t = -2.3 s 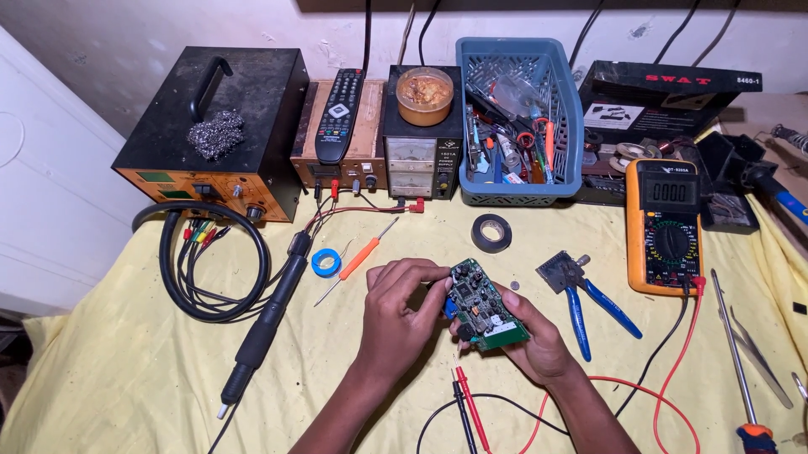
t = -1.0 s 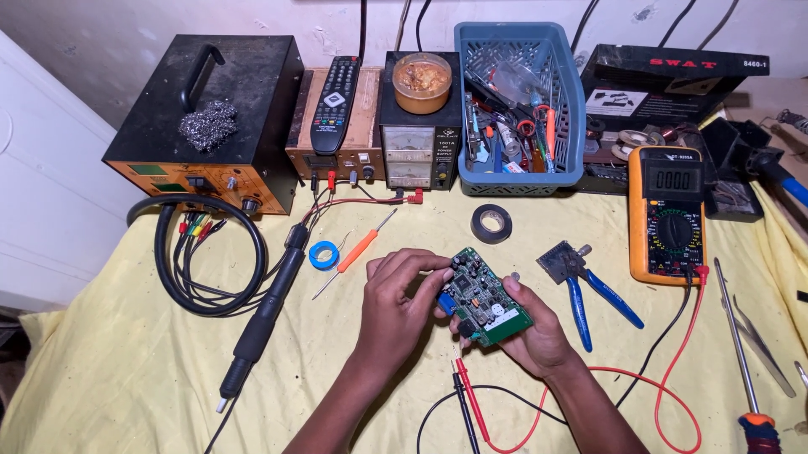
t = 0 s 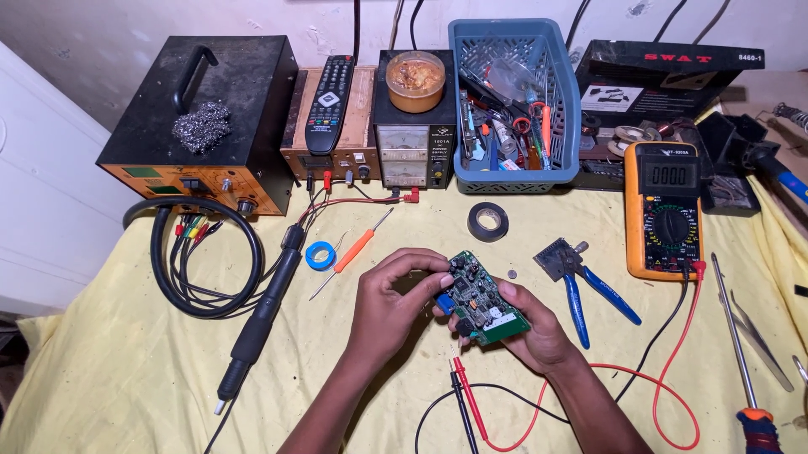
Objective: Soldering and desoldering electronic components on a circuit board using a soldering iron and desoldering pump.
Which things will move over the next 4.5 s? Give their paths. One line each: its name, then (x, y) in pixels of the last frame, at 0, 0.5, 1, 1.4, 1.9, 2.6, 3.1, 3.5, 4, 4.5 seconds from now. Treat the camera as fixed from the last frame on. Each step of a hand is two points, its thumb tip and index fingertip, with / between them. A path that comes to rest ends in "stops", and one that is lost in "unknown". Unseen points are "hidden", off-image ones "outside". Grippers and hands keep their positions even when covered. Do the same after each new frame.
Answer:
green circuit board: (482, 298) (494, 307) (497, 307) (498, 309) (498, 314) (498, 314) (495, 309) stops
left hand: (449, 278)/(449, 270) (462, 299)/(459, 294) (464, 300)/(464, 294) (467, 304)/(464, 299) (478, 316)/(458, 307) (466, 306)/(459, 303) (457, 296)/(459, 283) (456, 291)/(456, 281) (441, 284)/(440, 272) (444, 285)/(442, 273)
right hand: (501, 284)/(457, 284) (521, 306)/(468, 301) (524, 308)/(474, 307) (528, 314)/(474, 301) (541, 323)/(482, 296) (531, 309)/(493, 309) (523, 299)/(480, 296) (521, 294)/(477, 288) (520, 280)/(463, 285) (523, 284)/(466, 288)

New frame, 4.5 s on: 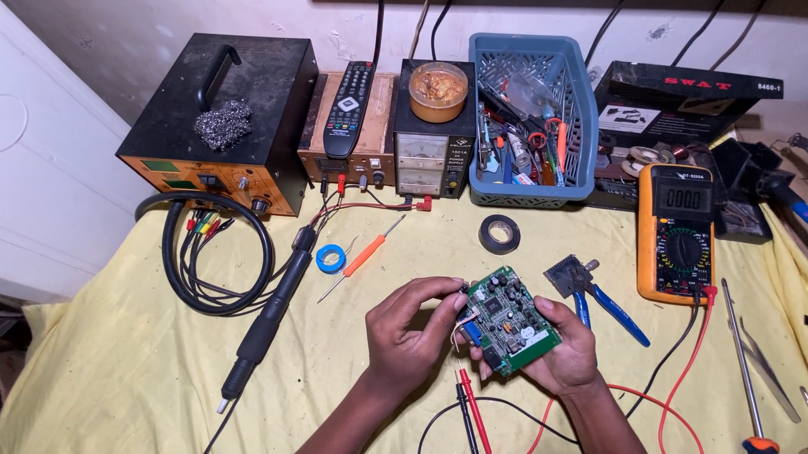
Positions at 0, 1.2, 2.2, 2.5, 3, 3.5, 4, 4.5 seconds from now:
green circuit board: (509, 322) (511, 333) (496, 307) stops
blue-handled soldering iron: (800, 145) (800, 145) (800, 145) outside outside (555, 360) (554, 357) (552, 354)
left hand: (460, 297)/(459, 285) (434, 283)/(440, 278) (478, 320)/(484, 292) (476, 320)/(482, 295) (478, 312)/(477, 302) (480, 319)/(475, 303) stops
right hand: (535, 300)/(477, 300) (557, 322)/(537, 327) outside outside outside (578, 412)/(580, 373) stops

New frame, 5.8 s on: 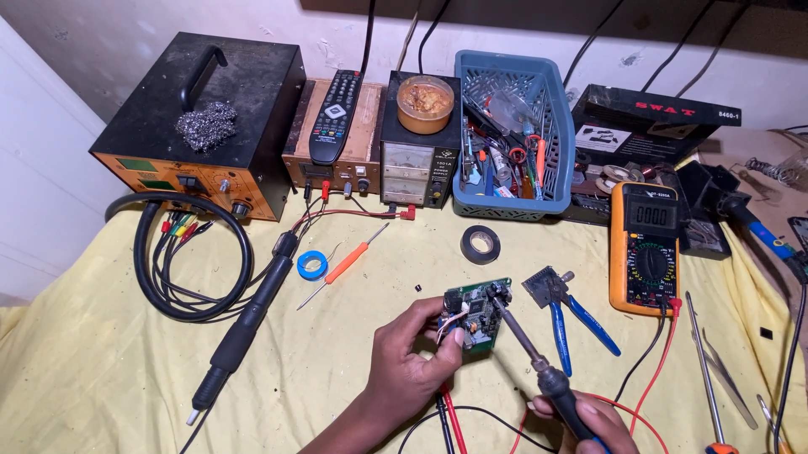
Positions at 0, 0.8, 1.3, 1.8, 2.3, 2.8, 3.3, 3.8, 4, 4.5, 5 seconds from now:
green circuit board: (475, 317) (479, 326) (482, 324) (485, 318) (488, 323) (478, 314) (438, 323) (433, 334) (436, 335) (436, 337) (438, 341)
blue-handled soldering iron: (554, 385) (536, 385) (536, 383) (552, 393) (559, 397) (549, 402) (604, 414) (556, 386) (536, 387) (528, 383) (535, 386)
left hand: (459, 335)/(453, 311) (463, 339)/(457, 318) (464, 340)/(462, 314) (469, 338)/(477, 310) (472, 344)/(481, 316) (460, 329)/(459, 299) (437, 306)/(465, 291) (430, 314)/(480, 338) (433, 318)/(464, 349) (431, 320)/(466, 351) (443, 310)/(454, 361)
right hand: (591, 446)/(583, 404) (558, 437)/(555, 401) (557, 438)/(554, 399) (547, 445)/(558, 409) (580, 448)/(573, 409) (560, 437)/(543, 413) (631, 432)/(586, 428) (567, 424)/(578, 395) (545, 422)/(556, 394) (538, 414)/(549, 390) (541, 416)/(554, 390)

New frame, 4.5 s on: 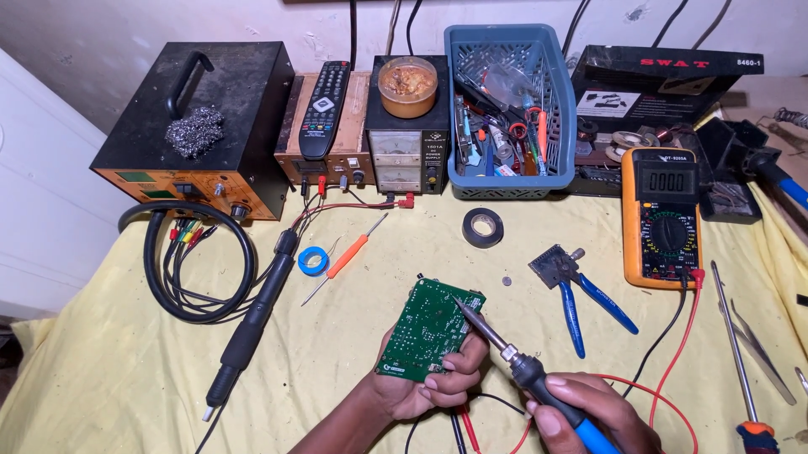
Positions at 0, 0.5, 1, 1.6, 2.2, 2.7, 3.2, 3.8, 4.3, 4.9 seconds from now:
green circuit board: (429, 330) (434, 334) (440, 341) (437, 338) (426, 339) (437, 328) (467, 333) (478, 350) (485, 356) (475, 344)
blue-handled soldering iron: (528, 373) (535, 376) (546, 378) (545, 388) (531, 394) (561, 402) (613, 342) (554, 291) (552, 295) (560, 301)
left hand: (423, 313)/(461, 343) (436, 302)/(451, 353) (444, 306)/(476, 348) (443, 309)/(476, 345) (412, 327)/(474, 351) (436, 304)/(448, 315) (460, 317)/(437, 315) (478, 356)/(452, 349) (479, 361)/(456, 354) (465, 334)/(439, 328)
right hand: (540, 405)/(551, 380) (544, 407)/(557, 379) (556, 404)/(567, 380) (561, 430)/(567, 391) (537, 428)/(549, 397) (574, 446)/(566, 424) (622, 403)/(610, 368) (503, 351)/(542, 323) (504, 352)/(539, 322) (526, 346)/(547, 327)

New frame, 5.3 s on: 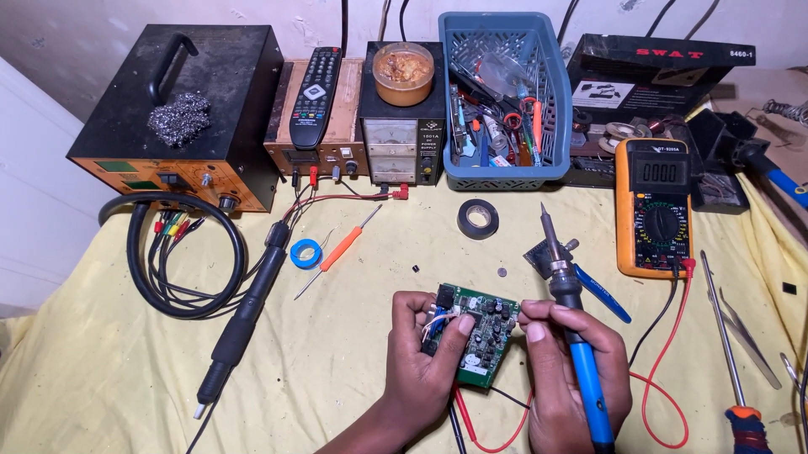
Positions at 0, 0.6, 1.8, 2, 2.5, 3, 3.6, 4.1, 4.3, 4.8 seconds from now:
green circuit board: (473, 334) (465, 325) (466, 320) (465, 320) (459, 305) (451, 293) (458, 308) (430, 326) stops
blue-handled soldering iron: (566, 288) (570, 322) (534, 373) (535, 373) (533, 364) (550, 377) (587, 370) (549, 365) stops
left hand: (463, 318)/(442, 311) (459, 307)/(437, 309) (461, 309)/(436, 309) (461, 310)/(437, 310) (462, 309)/(436, 304) (451, 299)/(428, 298) (445, 286)/(432, 284) (438, 306)/(477, 335) (431, 305)/(479, 337) (434, 311)/(481, 339)
right hand: (533, 327)/(556, 312) (574, 383)/(561, 347) (567, 420)/(531, 404) (569, 420)/(532, 404) (556, 408)/(521, 397) (568, 433)/(541, 401) (608, 431)/(627, 392) (592, 403)/(587, 377) (585, 402)/(582, 378) (579, 405)/(578, 380)

